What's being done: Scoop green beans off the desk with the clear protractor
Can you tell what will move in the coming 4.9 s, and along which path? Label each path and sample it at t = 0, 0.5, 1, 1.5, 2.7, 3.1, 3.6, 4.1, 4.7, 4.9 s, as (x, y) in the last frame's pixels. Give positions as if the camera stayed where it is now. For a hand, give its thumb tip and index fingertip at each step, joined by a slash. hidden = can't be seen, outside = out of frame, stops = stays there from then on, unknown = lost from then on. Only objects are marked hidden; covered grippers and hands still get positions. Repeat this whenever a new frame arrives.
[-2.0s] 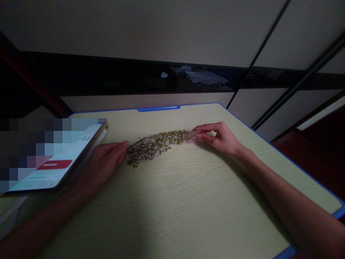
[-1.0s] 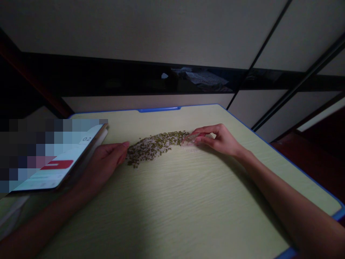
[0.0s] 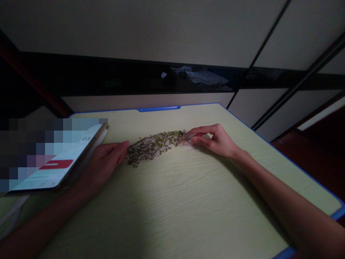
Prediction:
clear plastic protractor: (188, 140) (186, 146) (185, 152) (204, 147) (182, 178) (182, 190) (193, 154) (191, 148) (193, 148) (194, 148)
right hand: (193, 139)/(186, 136) (190, 145)/(184, 141) (189, 149)/(182, 146) (203, 143)/(208, 143) (180, 175)/(187, 172) (182, 188)/(189, 183) (192, 153)/(199, 151) (189, 145)/(191, 143) (191, 144)/(191, 142) (192, 144)/(191, 141)

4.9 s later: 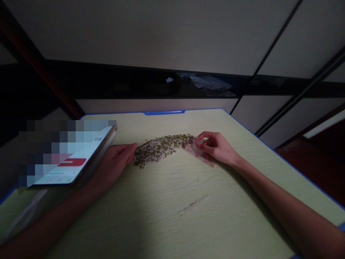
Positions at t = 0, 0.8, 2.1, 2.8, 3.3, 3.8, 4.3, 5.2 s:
right hand: (197, 147)/(196, 145) (197, 145)/(196, 143) (196, 145)/(192, 142) (194, 146)/(190, 143) stops

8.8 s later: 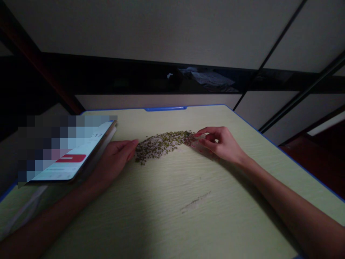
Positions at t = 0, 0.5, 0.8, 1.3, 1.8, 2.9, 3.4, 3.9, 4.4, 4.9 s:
clear plastic protractor: (201, 145) (200, 144) (197, 145) (192, 142) (189, 142) (188, 142) (189, 142) (188, 143) (187, 146) (187, 154)
right hand: (201, 142)/(194, 139) (200, 142)/(194, 140) (197, 143)/(191, 140) (195, 142)/(188, 138) (192, 143)/(183, 138) (193, 143)/(183, 140) (194, 143)/(184, 139) (193, 145)/(182, 143) (193, 147)/(183, 145) (195, 153)/(184, 154)

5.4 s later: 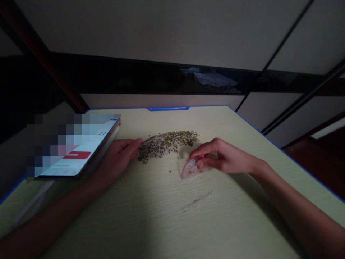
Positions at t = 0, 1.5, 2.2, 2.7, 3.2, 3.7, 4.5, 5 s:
clear plastic protractor: (191, 168) (189, 148) (190, 155) (189, 178) (191, 162) (197, 153) stops
right hand: (198, 163)/(188, 165) (192, 146)/(184, 142) (194, 153)/(185, 152) (189, 174)/(182, 179) (190, 162)/(183, 159) (196, 151)/(190, 147) (194, 152)/(188, 148) (193, 153)/(186, 148)

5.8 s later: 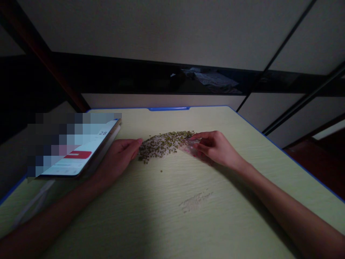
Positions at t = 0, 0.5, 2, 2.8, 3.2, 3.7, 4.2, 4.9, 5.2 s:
clear plastic protractor: (195, 149) (191, 147) (189, 157) (193, 155) (196, 154) (201, 149) (197, 148) (190, 152) (186, 154)
right hand: (195, 147)/(188, 143) (194, 146)/(186, 143) (191, 156)/(181, 153) (191, 153)/(183, 147) (195, 151)/(187, 146) (199, 145)/(192, 140) (197, 145)/(191, 142) (190, 150)/(183, 145) (188, 153)/(179, 148)

